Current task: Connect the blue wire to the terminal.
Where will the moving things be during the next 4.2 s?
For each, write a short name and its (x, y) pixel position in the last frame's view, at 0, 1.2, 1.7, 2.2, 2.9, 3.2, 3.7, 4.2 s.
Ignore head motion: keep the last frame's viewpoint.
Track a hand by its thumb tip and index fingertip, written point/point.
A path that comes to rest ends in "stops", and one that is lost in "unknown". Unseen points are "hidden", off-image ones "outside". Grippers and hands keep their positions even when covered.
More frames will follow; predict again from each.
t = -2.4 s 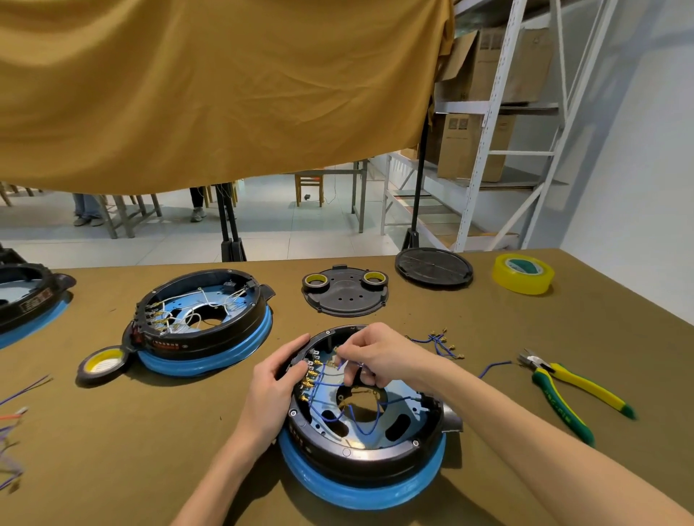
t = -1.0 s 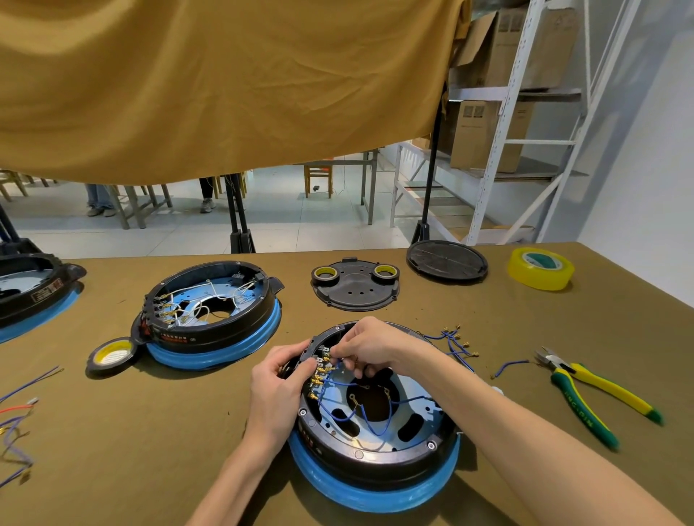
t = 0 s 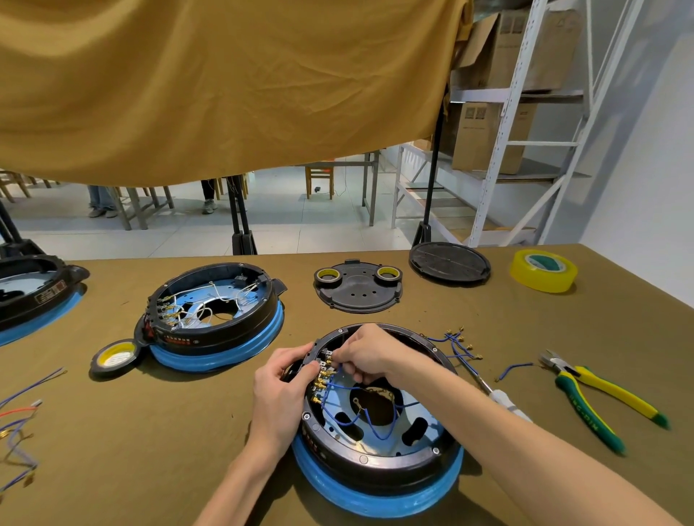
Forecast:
round black and blue appliance base with blue wiring: (377, 421) (393, 435) (395, 436) stops
short blue wire with brass terminals: (346, 367) (357, 374) (360, 378) (365, 372) stops
left hand: (313, 360)/(313, 342) (328, 369)/(329, 350) (329, 370)/(330, 351) (330, 370)/(331, 351) (330, 369)/(328, 346) (317, 356)/(329, 347) (314, 361)/(328, 345) (316, 362)/(330, 345)
right hand: (333, 354)/(335, 368) (348, 362)/(347, 376) (351, 370)/(349, 379) (343, 386)/(343, 375) (347, 375)/(346, 378) (342, 378)/(346, 379) (339, 373)/(346, 378) (339, 373)/(344, 378)

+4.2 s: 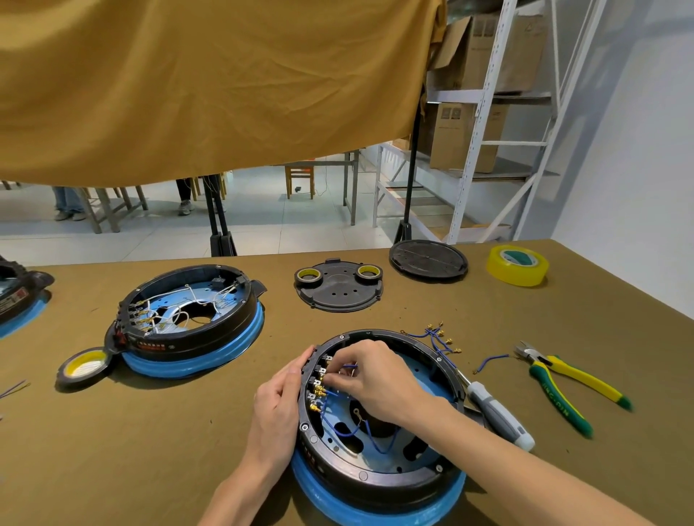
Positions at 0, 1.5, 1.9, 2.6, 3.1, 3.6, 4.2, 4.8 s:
round black and blue appliance base with blue wiring: (380, 429) (383, 428) (384, 429) (386, 429) (390, 431) (390, 431) (395, 436) (399, 432)
short blue wire with brass terminals: (348, 367) (352, 369) (345, 375) (347, 374) (352, 374) (355, 370) (358, 379) (371, 368)
left hand: (296, 363)/(310, 345) (302, 368)/(312, 347) (302, 368)/(312, 348) (306, 368)/(315, 347) (310, 368)/(320, 348) (310, 369)/(319, 348) (314, 370)/(324, 348) (323, 366)/(332, 350)
right hand: (320, 373)/(325, 378) (338, 373)/(341, 365) (341, 363)/(340, 372) (344, 362)/(344, 371) (339, 373)/(339, 378) (337, 374)/(336, 380) (353, 366)/(356, 373) (439, 337)/(447, 340)

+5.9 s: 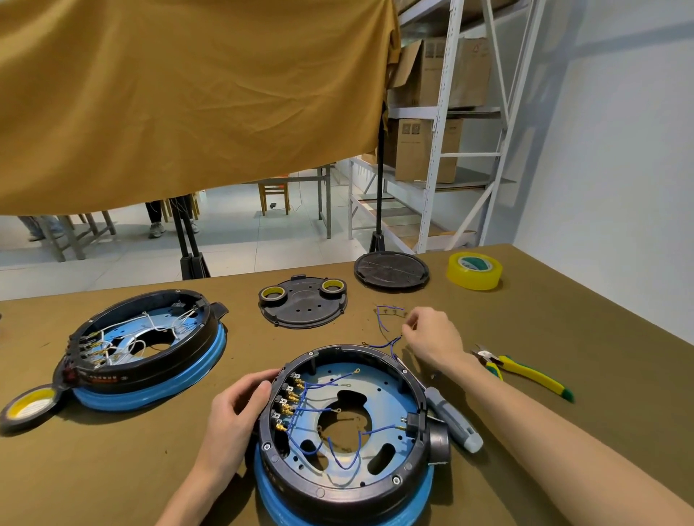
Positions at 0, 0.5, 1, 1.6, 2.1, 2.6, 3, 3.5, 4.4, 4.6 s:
blue wire with brass terminals: hidden (398, 344) (389, 335) (319, 353) (296, 359) (299, 389) (306, 401) (306, 414) (304, 405) (309, 417)
left hand: (268, 386)/(280, 372) (270, 385)/(282, 374) (272, 373)/(276, 361) (298, 345)/(307, 347) (266, 356)/(289, 356) (291, 381)/(297, 376) (294, 391)/(301, 388) (293, 407)/(296, 410) (287, 394)/(293, 383) (270, 388)/(281, 383)
right hand: (404, 324)/(406, 328) (394, 341)/(399, 349) (375, 311)/(374, 314) (331, 349)/(332, 357) (308, 354)/(310, 365) (302, 382)/(305, 379) (304, 388)/(306, 399) (322, 409)/(321, 419) (305, 395)/(303, 405) (293, 402)/(297, 410)

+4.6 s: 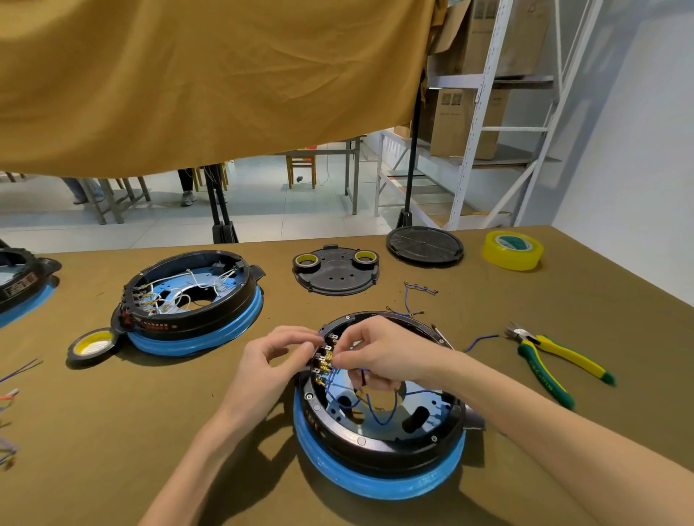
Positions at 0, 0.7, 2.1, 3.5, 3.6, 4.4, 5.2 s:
blue wire with brass terminals: (352, 372) (332, 387) (336, 389) (344, 382) (342, 383) (383, 384) (374, 383)
left hand: (311, 345)/(322, 341) (297, 349)/(308, 342) (296, 359)/(310, 349) (296, 359)/(310, 351) (298, 357)/(309, 350) (349, 378)/(357, 378) (299, 356)/(326, 339)
right hand: (333, 359)/(336, 367) (331, 378)/(332, 389) (326, 372)/(336, 393) (336, 377)/(343, 364) (338, 380)/(349, 377) (414, 392)/(397, 378) (404, 380)/(392, 381)

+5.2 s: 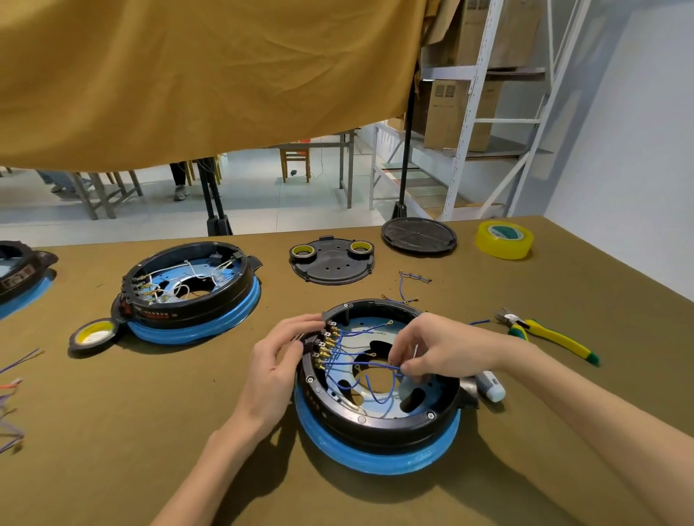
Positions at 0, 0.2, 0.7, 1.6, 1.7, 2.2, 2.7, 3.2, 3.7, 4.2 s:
blue wire with brass terminals: (371, 364) (371, 365) (331, 367) (331, 367) (331, 367) (331, 367) (395, 371) (394, 358) (387, 367) (388, 364)
left hand: (299, 340)/(324, 324) (295, 334)/(317, 319) (303, 339)/(312, 318) (303, 341)/(309, 322) (303, 340)/(308, 321) (306, 345)/(310, 319) (385, 363)/(396, 355) (385, 355)/(386, 364) (385, 368)/(379, 381) (386, 370)/(383, 379)
right hand: (399, 361)/(387, 363) (392, 347)/(386, 351) (326, 350)/(333, 350) (313, 358)/(320, 360) (314, 358)/(320, 361) (322, 350)/(329, 352) (413, 355)/(399, 368) (410, 352)/(397, 355) (392, 341)/(388, 339) (390, 349)/(384, 348)

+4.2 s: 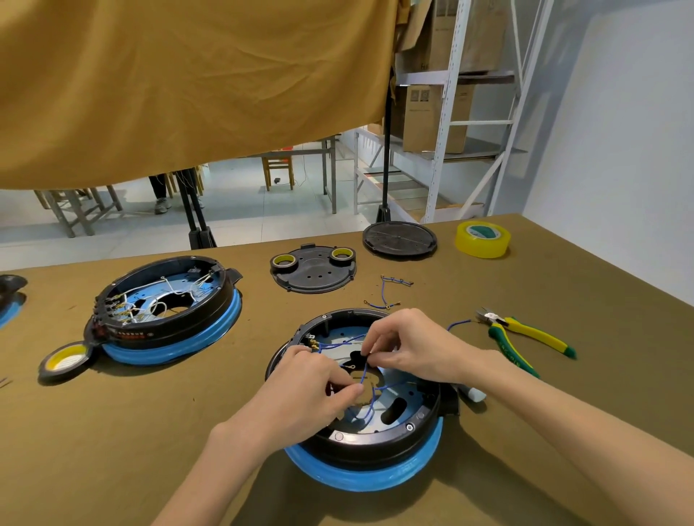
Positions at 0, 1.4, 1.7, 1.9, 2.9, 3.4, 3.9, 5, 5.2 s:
round black and blue appliance base with blue wiring: (359, 399) (368, 400) (367, 399) (367, 400) (366, 400) (369, 402) (371, 397) stops
blue wire with brass terminals: (363, 373) hidden (314, 386) (375, 369) stops
left hand: (366, 378)/(364, 387) (286, 355)/(293, 332) (287, 354)/(292, 333) (284, 355)/(291, 333) (283, 354)/(295, 332) (285, 355)/(301, 331) (300, 343)/(313, 326) (314, 324)/(317, 303) (352, 318)/(361, 308)
right hand: (371, 356)/(364, 355) (300, 366)/(309, 379) (311, 358)/(314, 364) (303, 359)/(309, 366) (309, 346)/(312, 349) (319, 333)/(325, 344) (337, 317)/(336, 329) (395, 309)/(391, 314) (376, 323)/(369, 330)

